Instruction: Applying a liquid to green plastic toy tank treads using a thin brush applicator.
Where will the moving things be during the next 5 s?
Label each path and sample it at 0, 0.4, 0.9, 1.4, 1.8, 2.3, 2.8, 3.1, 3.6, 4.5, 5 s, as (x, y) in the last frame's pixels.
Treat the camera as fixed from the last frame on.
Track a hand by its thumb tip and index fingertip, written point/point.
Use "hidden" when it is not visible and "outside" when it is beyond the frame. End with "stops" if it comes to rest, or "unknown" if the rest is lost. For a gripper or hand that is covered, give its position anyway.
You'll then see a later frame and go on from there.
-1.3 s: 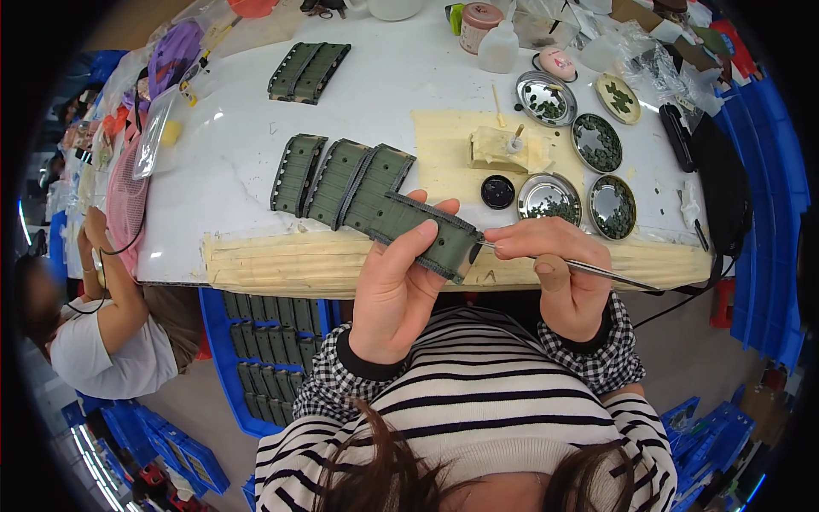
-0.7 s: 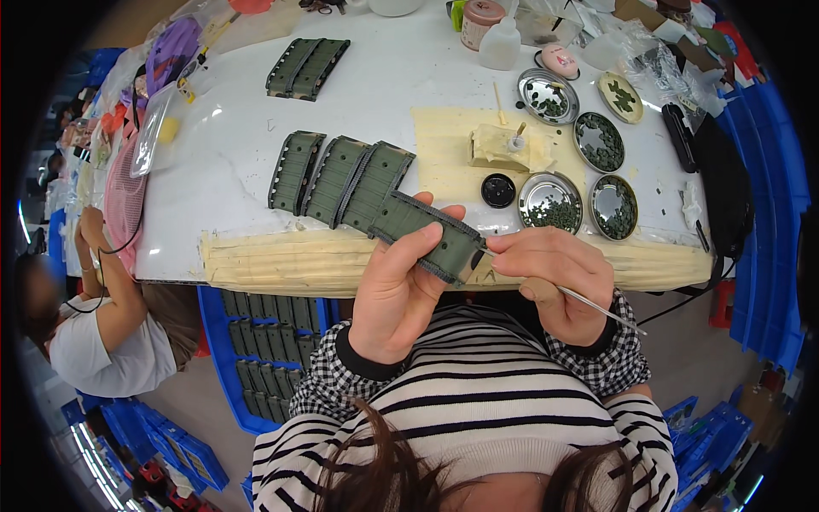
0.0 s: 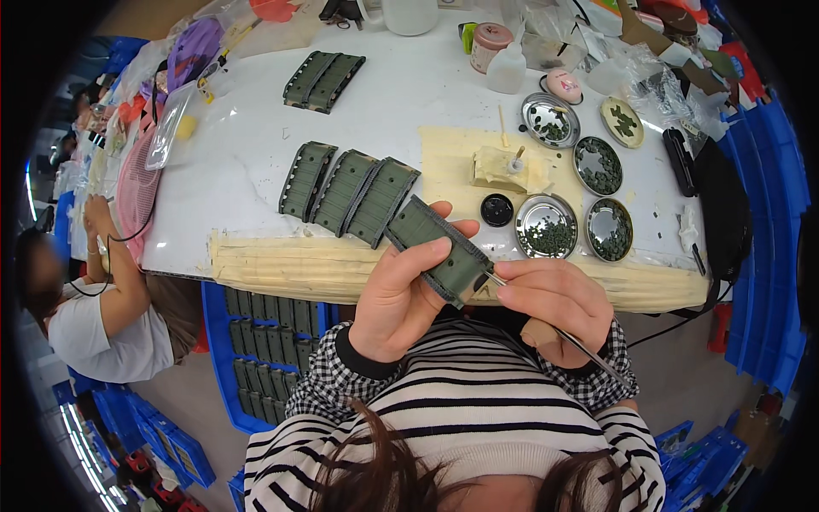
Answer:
green plastic tank tread piece: (439, 251) (442, 253) (438, 250) (439, 243) (470, 260) (493, 275) (492, 279) (490, 280) (489, 279) (490, 278) (437, 237)
metal tweezers: (561, 332) (566, 330) (569, 325) (599, 234) (610, 242) (581, 273) (564, 320) (552, 330) (552, 328) (554, 326) (554, 224)
left hand: (439, 242)/(442, 207) (440, 243)/(447, 207) (434, 243)/(442, 204) (442, 239)/(441, 201) (467, 243)/(481, 239) (488, 244)/(497, 269) (479, 241)/(490, 263) (476, 243)/(488, 266) (474, 242)/(489, 266) (476, 248)/(494, 266) (433, 239)/(422, 178)
right hand: (503, 342)/(502, 290) (507, 339)/(506, 292) (513, 332)/(509, 292) (569, 221)/(566, 215) (579, 229)/(562, 226) (537, 269)/(521, 257) (511, 326)/(509, 275) (509, 323)/(503, 280) (513, 319)/(503, 279) (514, 309)/(503, 277) (520, 215)/(515, 209)

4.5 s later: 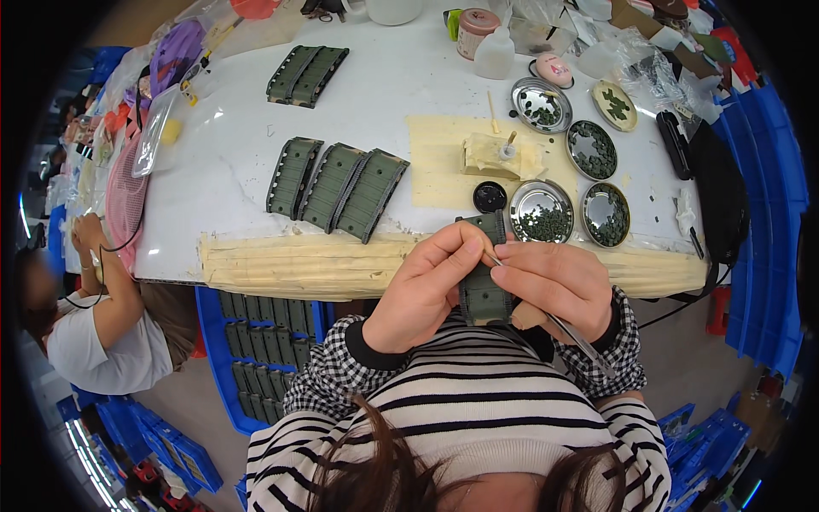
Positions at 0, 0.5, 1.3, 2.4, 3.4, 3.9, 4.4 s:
green plastic tank tread piece: (485, 269) (429, 229) (425, 214) (429, 218) (432, 218) (427, 187) (441, 182)
metal tweezers: (553, 316) (549, 211) (550, 296) (540, 302) (545, 313) (591, 293) (576, 308)
left hand: (469, 239)/(488, 256) (424, 231)/(410, 169) (414, 216)/(398, 161) (423, 220)/(408, 163) (425, 221)/(408, 160) (354, 161)/(407, 154) (383, 158)/(421, 164)
right hand: (511, 301)/(498, 268) (513, 203)/(507, 196) (499, 290)/(489, 266) (485, 300)/(478, 266) (495, 330)/(486, 273) (601, 315)/(545, 255) (552, 305)/(534, 254)

